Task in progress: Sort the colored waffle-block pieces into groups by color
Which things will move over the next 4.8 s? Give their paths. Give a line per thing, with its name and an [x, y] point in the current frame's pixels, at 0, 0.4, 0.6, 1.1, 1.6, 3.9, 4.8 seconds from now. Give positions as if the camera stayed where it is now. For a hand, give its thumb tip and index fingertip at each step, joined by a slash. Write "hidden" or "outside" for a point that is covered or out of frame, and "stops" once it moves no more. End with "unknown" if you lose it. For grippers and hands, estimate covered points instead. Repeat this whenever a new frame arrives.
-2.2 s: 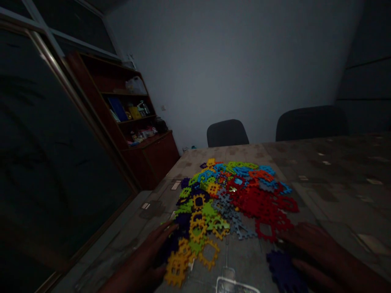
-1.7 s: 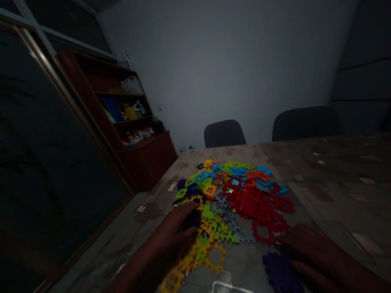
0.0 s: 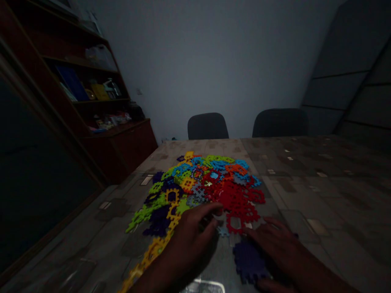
left hand: [216, 220]/[222, 207] [239, 290]/[238, 228] outside/[239, 230] [260, 276]/[260, 243] [168, 216]/[170, 189] [205, 174]/[206, 168] [240, 253]/[249, 237]
right hand: [262, 276]/[238, 231] [261, 280]/[237, 231] [264, 283]/[240, 234] [269, 239]/[257, 224] [269, 238]/[259, 222] [269, 235]/[257, 219] [231, 195]/[221, 183]

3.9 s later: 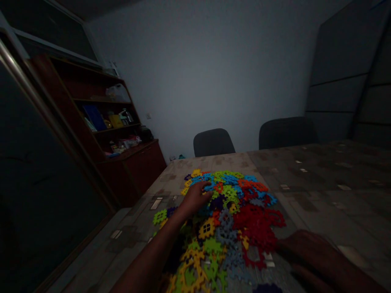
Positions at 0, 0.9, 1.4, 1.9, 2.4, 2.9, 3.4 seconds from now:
left hand: [214, 195]/[215, 187] [264, 292]/[271, 270] unknown
right hand: [295, 268]/[277, 247] [244, 218]/[232, 204] [231, 218]/[219, 200] [238, 203]/[229, 196] [285, 237]/[270, 227] outside/[285, 284] outside/[296, 270]

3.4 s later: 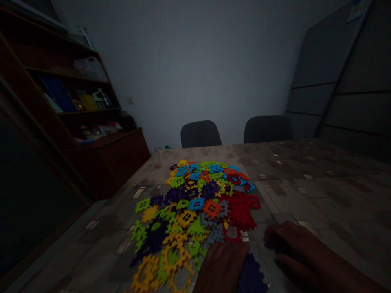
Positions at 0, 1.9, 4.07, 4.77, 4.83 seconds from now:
purple triangular waffle block: hidden hidden [247, 225] [293, 256] [292, 257]
left hand: [253, 291]/[248, 248] [253, 273]/[251, 253] unknown
right hand: [279, 259]/[265, 243] [260, 231]/[248, 227] [261, 236]/[247, 225] [292, 239]/[283, 246] [288, 240]/[283, 251]

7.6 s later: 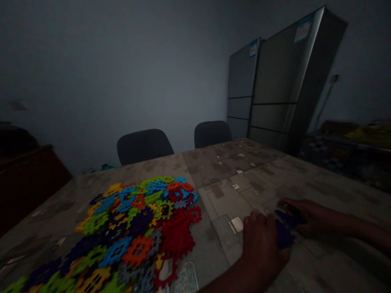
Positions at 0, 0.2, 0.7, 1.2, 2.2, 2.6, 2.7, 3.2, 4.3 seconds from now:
purple square waffle block stack: [283, 233] [284, 229] [270, 221] [269, 222] [267, 219] stops
purple triangular waffle block: [288, 217] [291, 217] [283, 214] [276, 212] [271, 206] [273, 207] [272, 207] [276, 211] hidden
left hand: [292, 251]/[275, 221] [292, 246]/[274, 216] [270, 244]/[257, 209] [265, 243]/[258, 211] [272, 233]/[260, 204] [272, 233]/[261, 205] [272, 233]/[261, 204] [271, 233]/[263, 205] [273, 237]/[261, 203]
right hand: [299, 227]/[275, 208] [298, 228]/[274, 206] [286, 213]/[272, 203] [279, 216]/[269, 213] [282, 216]/[261, 198] [283, 216]/[264, 196] [282, 217]/[263, 196] [285, 223]/[264, 199] [285, 218]/[263, 197]

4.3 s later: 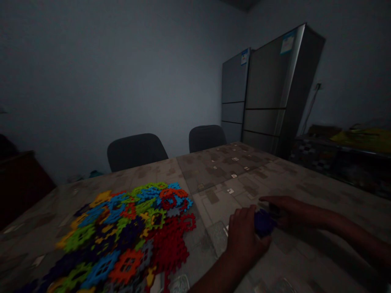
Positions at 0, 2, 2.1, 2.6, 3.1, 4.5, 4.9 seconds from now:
left hand: [268, 242]/[255, 208] [217, 280]/[229, 247] [217, 280]/[229, 247] [237, 274]/[237, 234] [72, 194]/[85, 181] outside outside
right hand: [279, 222]/[257, 201] [282, 225]/[253, 206] [281, 226]/[253, 207] [255, 196]/[247, 190] outside outside outside

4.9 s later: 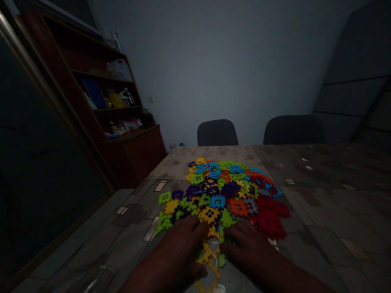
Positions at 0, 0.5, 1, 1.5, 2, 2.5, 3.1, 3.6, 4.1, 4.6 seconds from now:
green triangular waffle block: [224, 252] [252, 262] [250, 265] [267, 275] [271, 284] [272, 287] [261, 280] [270, 282] [262, 284] [264, 277]
green triangular waffle block: [227, 220] [227, 220] [227, 220] [244, 239] [246, 256] [249, 257] [249, 253] [260, 272] [261, 279] [263, 273]
left hand: [198, 274]/[209, 240] [210, 245]/[217, 248] [229, 243]/[239, 225] [235, 253]/[247, 244] [238, 246]/[245, 251] [248, 288]/[254, 252] [241, 263]/[254, 235] [258, 292]/[267, 255] [224, 232]/[232, 223] [226, 234]/[235, 228]
right hand: [225, 252]/[221, 249] [265, 271]/[265, 281] [266, 277]/[246, 254] [276, 261]/[257, 256] [280, 270]/[264, 264] [290, 286]/[260, 268] [275, 291]/[263, 267] [277, 256]/[283, 271] outside/[269, 278] [279, 284]/[283, 283]

